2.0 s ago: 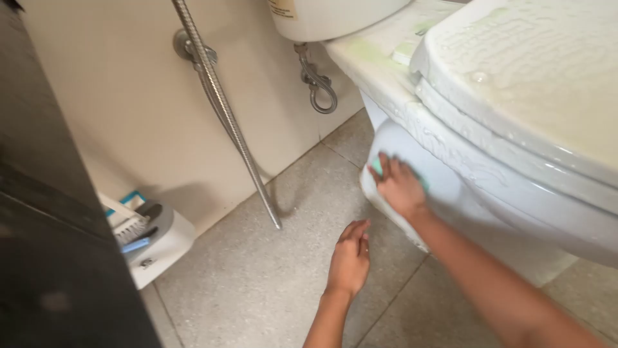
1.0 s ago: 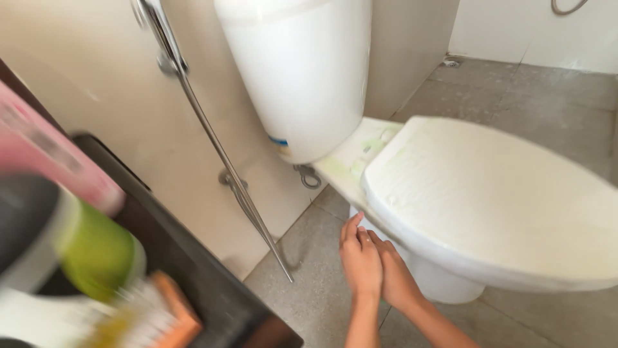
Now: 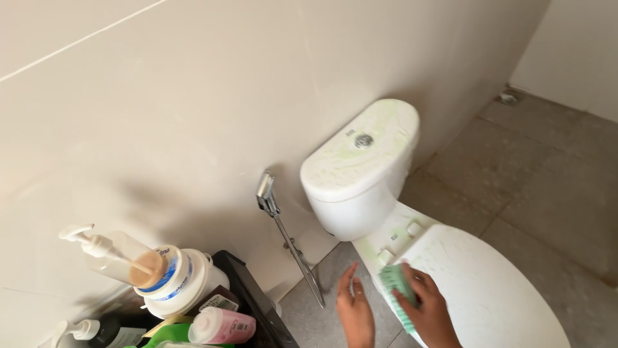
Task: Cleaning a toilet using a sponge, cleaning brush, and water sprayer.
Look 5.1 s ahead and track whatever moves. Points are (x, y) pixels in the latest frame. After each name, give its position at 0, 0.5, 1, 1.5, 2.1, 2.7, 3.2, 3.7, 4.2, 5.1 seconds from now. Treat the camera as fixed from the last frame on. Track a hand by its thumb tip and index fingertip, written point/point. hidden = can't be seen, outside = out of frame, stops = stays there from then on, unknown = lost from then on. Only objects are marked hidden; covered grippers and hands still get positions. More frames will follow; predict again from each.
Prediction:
mint green scrub brush: (399, 295) (353, 216) (346, 233) (354, 240) (364, 212) (382, 191) (449, 261) (466, 281) stops
chrome bidet sprayer with hose: (267, 191) (267, 191) (267, 191) (267, 191) (267, 191) (267, 191) (267, 191) (267, 191) (279, 184) (435, 201)
left hand: (354, 278)/(355, 264) (322, 249)/(321, 238) (316, 257)/(313, 245) (314, 256)/(311, 243) (333, 249)/(330, 238) (356, 233)/(354, 223) (409, 250)/(416, 260) (326, 239)/(330, 234) (321, 282)/(324, 273) (387, 174)/(402, 181)
right hand: (395, 294)/(404, 263) (354, 223)/(330, 229) (349, 244)/(327, 245) (354, 250)/(338, 251) (360, 221)/(342, 231) (385, 207)/(374, 215) (441, 265)/(450, 237) (327, 228)/(324, 216) (266, 192)/(279, 185) (418, 210)/(421, 221)

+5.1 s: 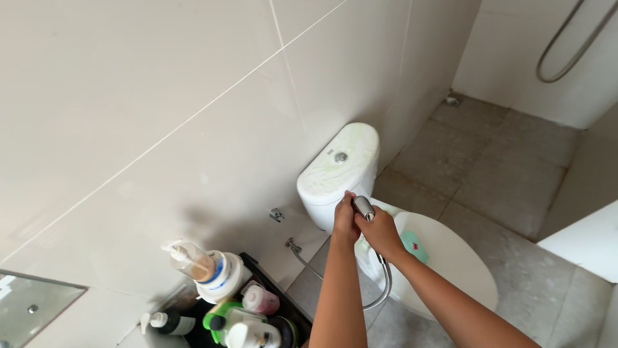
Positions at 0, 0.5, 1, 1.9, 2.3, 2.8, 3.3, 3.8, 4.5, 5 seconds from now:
chrome bidet sprayer with hose: (365, 209) (403, 248) (388, 227) (390, 217) (396, 221) (394, 214) (397, 224) (408, 206) (418, 227) (424, 227)
left hand: (346, 191)/(355, 195) (373, 200)/(379, 205) (360, 190)/(364, 189) (367, 178)/(367, 176) (368, 176)/(372, 172) (373, 176)/(377, 173) (378, 177)/(380, 173) (386, 187)/(401, 184) (435, 234)/(424, 241) (436, 240)/(427, 246)
right hand: (357, 215)/(361, 219) (395, 258)/(403, 266) (377, 237)/(383, 246) (378, 227)/(385, 235) (386, 232)/(392, 240) (385, 226)/(390, 231) (386, 235)/(389, 237) (396, 216)/(399, 226) (436, 187)/(422, 192) (423, 178)/(420, 174)

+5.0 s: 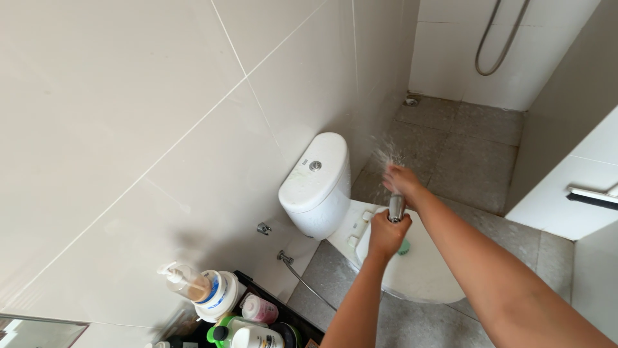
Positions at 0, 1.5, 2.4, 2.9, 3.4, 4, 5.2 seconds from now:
chrome bidet sprayer with hose: (396, 209) (394, 186) (375, 186) (391, 183) (399, 201) (374, 205) (373, 184)
left hand: (407, 217)/(401, 224) (403, 197)/(396, 202) (389, 193)/(384, 194) (395, 202)/(384, 181) (371, 188)/(372, 186) (354, 176)/(356, 173) (359, 173)/(375, 166)
right hand: (390, 168)/(387, 164) (373, 166)/(381, 180) (368, 184)/(366, 179) (381, 180)/(403, 166) (387, 199)/(402, 180) (361, 208)/(368, 186) (362, 183)/(368, 170)

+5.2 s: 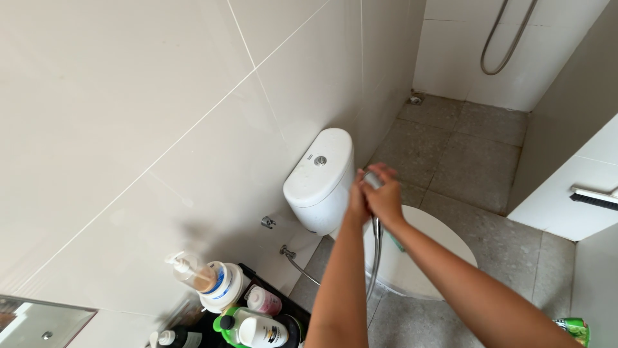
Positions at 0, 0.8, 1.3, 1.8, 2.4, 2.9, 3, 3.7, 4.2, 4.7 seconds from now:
chrome bidet sprayer with hose: (374, 183) (391, 214) (395, 217) (404, 217) (389, 204) (398, 192) (380, 199) (361, 216) (360, 215) (372, 225)
left hand: (361, 171)/(377, 165) (399, 225)/(392, 227) (402, 232)/(399, 226) (412, 229)/(410, 215) (399, 212)/(396, 211) (379, 197)/(379, 189) (355, 191)/(361, 190) (335, 188)/(337, 177) (311, 207)/(306, 204) (323, 217)/(318, 212)
right hand: (363, 181)/(369, 167) (370, 193)/(377, 202) (383, 187)/(384, 197) (392, 196)/(386, 207) (388, 184)/(380, 184) (385, 192)/(396, 177) (366, 201)/(373, 184) (348, 220)/(350, 205) (345, 220)/(348, 206) (356, 227)/(362, 212)

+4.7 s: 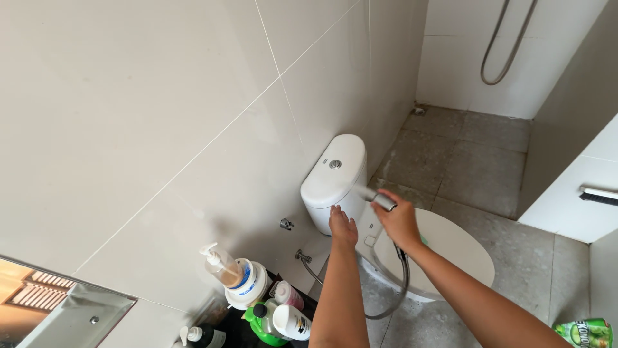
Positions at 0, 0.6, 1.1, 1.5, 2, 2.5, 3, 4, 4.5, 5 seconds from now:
mint green scrub brush: (422, 241) (422, 241) (422, 241) (422, 241) (422, 241) (422, 241) (422, 241) (422, 241) (406, 236) (393, 231)
chrome bidet sprayer with hose: (385, 203) (418, 210) (453, 219) (438, 244) (417, 272) (424, 292) (427, 301) (444, 298) (413, 283) (418, 238)
left hand: (338, 207)/(333, 205) (361, 218)/(356, 214) (381, 235)/(373, 228) (379, 247)/(371, 239) (364, 265)/(358, 256) (359, 274)/(353, 264) (357, 279)/(352, 268) (360, 275)/(356, 264) (369, 230)/(362, 222) (389, 217)/(387, 210)
right hand: (371, 204)/(376, 193) (403, 212)/(406, 200) (437, 221)/(439, 208) (424, 248)/(423, 234) (403, 279)/(405, 264) (410, 295)/(417, 278) (412, 307)/(419, 291) (424, 298)/(431, 282) (399, 289)/(404, 272) (407, 238)/(412, 228)

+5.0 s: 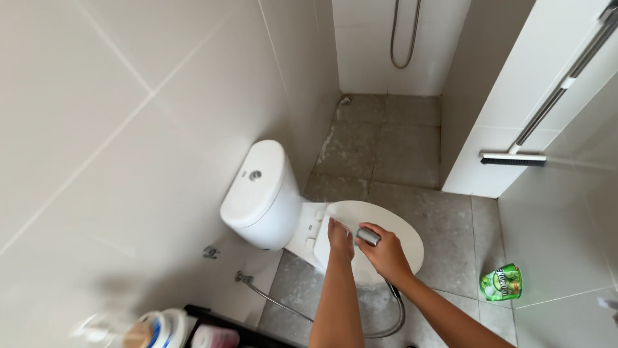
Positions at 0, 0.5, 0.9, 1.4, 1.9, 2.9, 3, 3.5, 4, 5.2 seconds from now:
mint green scrub brush: (346, 227) (339, 225) (338, 223) (373, 205) (381, 195) (390, 146) (390, 145) (400, 150) (398, 152) (396, 158)
chrome bidet sprayer with hose: (369, 237) (369, 236) (380, 235) (396, 205) (409, 193) (425, 140) (427, 138) (435, 141) (433, 146) (429, 156)
left hand: (340, 216)/(337, 208) (354, 226)/(343, 221) (351, 228)/(331, 222) (365, 199)/(371, 201) (374, 191)/(382, 191) (381, 146)/(392, 144) (381, 145)/(392, 143) (388, 150)/(400, 148) (387, 150)/(401, 149) (385, 158)/(396, 157)
right hand: (357, 240)/(361, 227) (360, 237)/(364, 230) (370, 236)/(373, 231) (388, 205)/(394, 198) (399, 193)/(406, 188) (415, 142)/(422, 134) (417, 140)/(422, 133) (424, 143)/(431, 135) (423, 148)/(427, 140) (419, 159)/(423, 151)

